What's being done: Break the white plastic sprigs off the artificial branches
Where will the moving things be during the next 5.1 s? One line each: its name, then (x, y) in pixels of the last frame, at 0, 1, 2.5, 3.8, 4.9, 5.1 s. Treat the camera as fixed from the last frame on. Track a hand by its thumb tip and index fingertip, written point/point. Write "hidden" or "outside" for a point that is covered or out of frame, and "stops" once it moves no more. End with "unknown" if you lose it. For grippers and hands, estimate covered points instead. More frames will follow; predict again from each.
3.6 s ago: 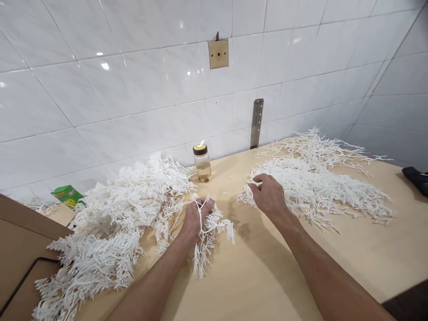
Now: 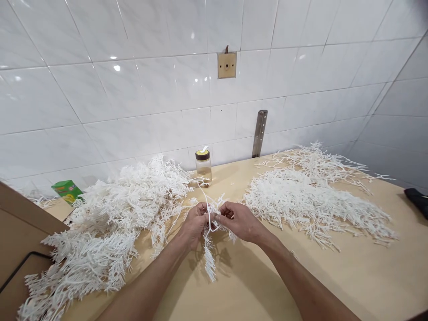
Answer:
white plastic branch with sprigs: (213, 228) (205, 229) (204, 238) (202, 244) (201, 248) (200, 249)
left hand: (220, 216)/(212, 212) (196, 203)/(201, 207) (213, 209)/(212, 204) (217, 205)/(213, 211) (219, 213)/(216, 215) (217, 212)/(215, 214)
right hand: (219, 216)/(223, 220) (229, 196)/(229, 197) (224, 207)/(224, 208) (222, 205)/(222, 207) (223, 207)/(221, 211) (222, 206)/(221, 212)

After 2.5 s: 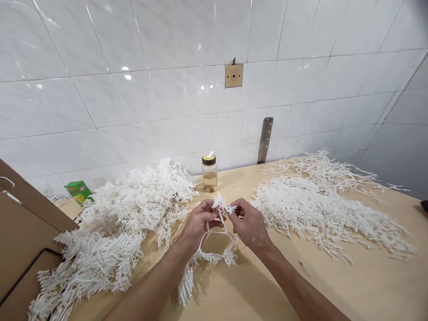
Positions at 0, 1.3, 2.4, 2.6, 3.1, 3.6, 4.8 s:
white plastic branch with sprigs: (211, 243) (208, 248) (208, 252) stops
left hand: (220, 213)/(218, 208) (224, 209)/(220, 215) (226, 217)/(222, 219) (223, 216)/(221, 219) (228, 217)/(214, 225) (223, 214)/(215, 222) (224, 216)/(214, 224)
right hand: (230, 212)/(230, 213) (229, 210)/(228, 212) (230, 211)/(227, 216) (229, 211)/(228, 217) (230, 213)/(229, 219) (252, 204)/(249, 200) (226, 216)/(225, 220)

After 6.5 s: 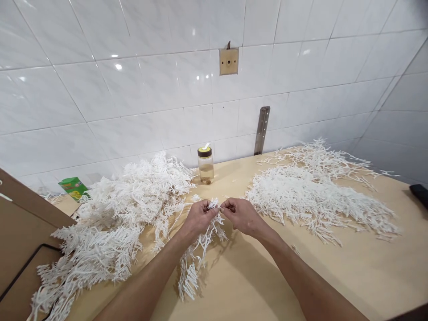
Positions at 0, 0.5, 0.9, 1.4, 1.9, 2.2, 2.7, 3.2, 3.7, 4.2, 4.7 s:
white plastic branch with sprigs: (202, 243) (202, 247) (200, 242) (203, 241) (205, 246) (202, 242) (202, 241) (203, 242) (204, 241) (203, 247) (200, 252)
left hand: (223, 209)/(217, 213) (218, 211)/(210, 218) (218, 205)/(207, 214) (223, 206)/(213, 212) (220, 204)/(212, 213) (218, 202)/(208, 211) (222, 206)/(215, 210) (223, 208)/(216, 210) (222, 204)/(212, 209) (215, 205)/(211, 213) (215, 212)/(210, 217)
right hand: (223, 209)/(222, 213) (224, 211)/(223, 215) (257, 190)/(255, 191) (222, 208)/(222, 212) (221, 214)/(223, 219) (219, 208)/(219, 213) (222, 207)/(225, 215) (223, 206)/(225, 211) (222, 206)/(224, 213) (219, 207)/(219, 214) (222, 215)/(225, 221)

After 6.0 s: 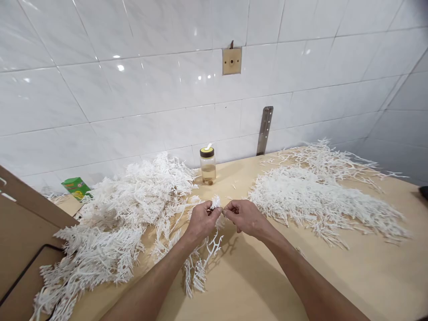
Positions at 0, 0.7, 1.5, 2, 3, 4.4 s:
left hand: (224, 208)/(214, 217) (224, 205)/(218, 213) (235, 214)/(216, 221) (237, 218)/(229, 218) (233, 213)/(229, 220) (227, 217)/(228, 227)
right hand: (227, 211)/(229, 219) (237, 200)/(238, 206) (253, 195)/(253, 195) (231, 209)/(232, 212) (234, 206)/(229, 211) (231, 215)/(233, 220)

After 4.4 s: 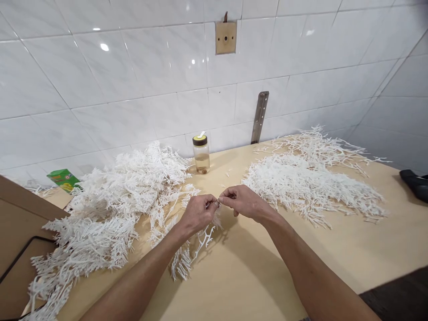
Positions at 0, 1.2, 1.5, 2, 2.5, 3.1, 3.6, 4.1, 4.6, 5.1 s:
white plastic branch with sprigs: (197, 240) (196, 238) (196, 237) (198, 235) (197, 235) (197, 234) (199, 232) (193, 229) stops
left hand: (217, 204)/(218, 213) (217, 202)/(215, 210) (214, 203)/(215, 208) (219, 199)/(214, 205) (216, 199)/(213, 205) (221, 198)/(215, 205) (217, 196)/(213, 202) (208, 191)/(201, 200) (213, 191)/(208, 200) (215, 193)/(211, 200)
right hand: (221, 202)/(223, 206) (220, 200)/(220, 205) (223, 201)/(224, 207) (231, 190)/(229, 191) (218, 200)/(222, 205) (239, 188)/(238, 188) (218, 200)/(221, 206) (210, 205)/(213, 212) (231, 189)/(228, 190) (215, 201)/(218, 204)

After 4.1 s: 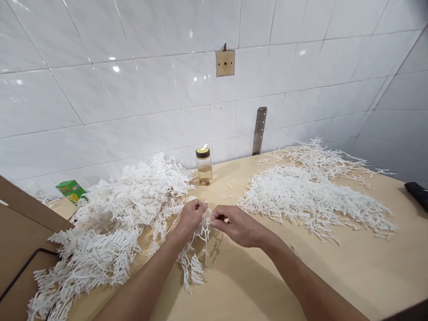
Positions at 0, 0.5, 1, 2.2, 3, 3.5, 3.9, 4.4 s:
white plastic branch with sprigs: (197, 243) (200, 240) (200, 242) (197, 241) (202, 241) (200, 237) (205, 242) (210, 245)
left hand: (212, 203)/(205, 212) (217, 203)/(212, 212) (219, 204)/(215, 212) (210, 201)/(206, 208) (218, 202)/(212, 209) (211, 198)/(206, 207) (217, 202)/(215, 208) (221, 202)/(217, 212)
right hand: (214, 218)/(217, 224) (234, 200)/(232, 202) (219, 214)/(223, 216) (221, 221)/(226, 224) (220, 213)/(228, 218) (221, 218)/(227, 221) (227, 201)/(226, 206) (218, 206)/(223, 210)

